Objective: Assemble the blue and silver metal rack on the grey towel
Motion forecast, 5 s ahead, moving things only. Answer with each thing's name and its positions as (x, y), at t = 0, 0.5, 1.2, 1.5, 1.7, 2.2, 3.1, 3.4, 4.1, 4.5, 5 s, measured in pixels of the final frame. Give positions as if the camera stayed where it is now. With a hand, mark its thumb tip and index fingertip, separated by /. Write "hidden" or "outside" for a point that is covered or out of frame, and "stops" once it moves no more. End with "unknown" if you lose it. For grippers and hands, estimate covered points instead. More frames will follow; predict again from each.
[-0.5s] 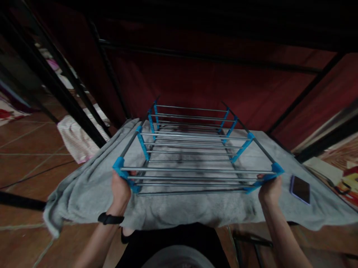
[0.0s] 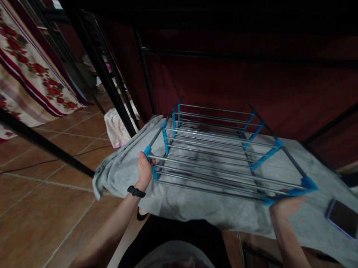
blue and silver metal rack: (213, 153) (214, 153) (213, 154) (213, 154) (213, 153) (212, 154) (205, 149) (212, 153) (213, 153) stops
left hand: (140, 152)/(154, 160) (147, 174)/(148, 173) (158, 183)/(157, 179) (159, 181)/(157, 180) (159, 180)/(158, 176) (159, 179)/(159, 174) (160, 178)/(158, 175) (159, 178)/(159, 175) (159, 179)/(159, 178) (158, 181)/(158, 177) (148, 166)/(156, 166)
right hand: (301, 195)/(287, 184) (242, 195)/(237, 186) (173, 182)/(170, 179) (172, 182)/(170, 180) (171, 182)/(170, 179) (170, 183)/(169, 180) (171, 182)/(170, 180) (170, 183)/(169, 180) (170, 183)/(169, 181) (175, 186)/(171, 181) (173, 178)/(171, 175)

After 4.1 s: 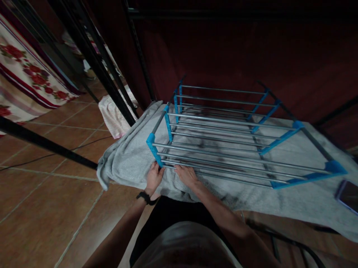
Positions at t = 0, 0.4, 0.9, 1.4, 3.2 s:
blue and silver metal rack: (220, 139) (220, 139) (222, 141) (221, 142) (211, 133)
left hand: (164, 168)/(164, 167) (163, 170)/(163, 166) (151, 156)/(160, 155) (156, 152)/(163, 161) (174, 182)/(177, 176)
right hand: (176, 172)/(174, 169) (181, 174)/(177, 169) (179, 166)/(176, 163) (177, 166)/(176, 165) (274, 197)/(274, 190)

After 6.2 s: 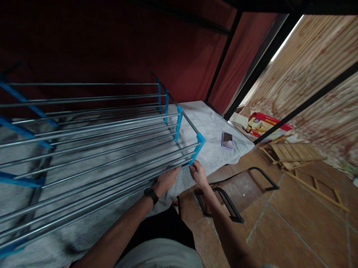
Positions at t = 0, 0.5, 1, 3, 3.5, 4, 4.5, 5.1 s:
blue and silver metal rack: (115, 145) (115, 145) (115, 145) (113, 149) (135, 144) (124, 153) (121, 155) (119, 158)
right hand: (191, 167)/(188, 164) (191, 167)/(188, 164) (190, 167)/(188, 164) (192, 172)/(191, 171) (193, 172)/(194, 172) (170, 195)/(170, 184) (87, 225)/(78, 222) (72, 230)/(72, 224)

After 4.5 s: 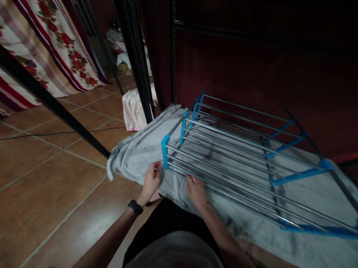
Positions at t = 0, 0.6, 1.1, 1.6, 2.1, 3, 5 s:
blue and silver metal rack: (230, 159) (228, 159) (228, 160) (228, 159) (228, 159) (224, 148) (229, 149)
left hand: (159, 170)/(160, 165) (166, 171)/(169, 167) (167, 170)/(169, 167) (167, 171)/(169, 168) (167, 170)/(170, 168) (169, 169)/(167, 169) (182, 148)/(183, 143)
right hand: (189, 183)/(186, 176) (183, 178)/(182, 174) (184, 179)/(182, 175) (184, 179)/(182, 176) (184, 179)/(182, 175) (182, 177)/(182, 173) (194, 153)/(189, 151)

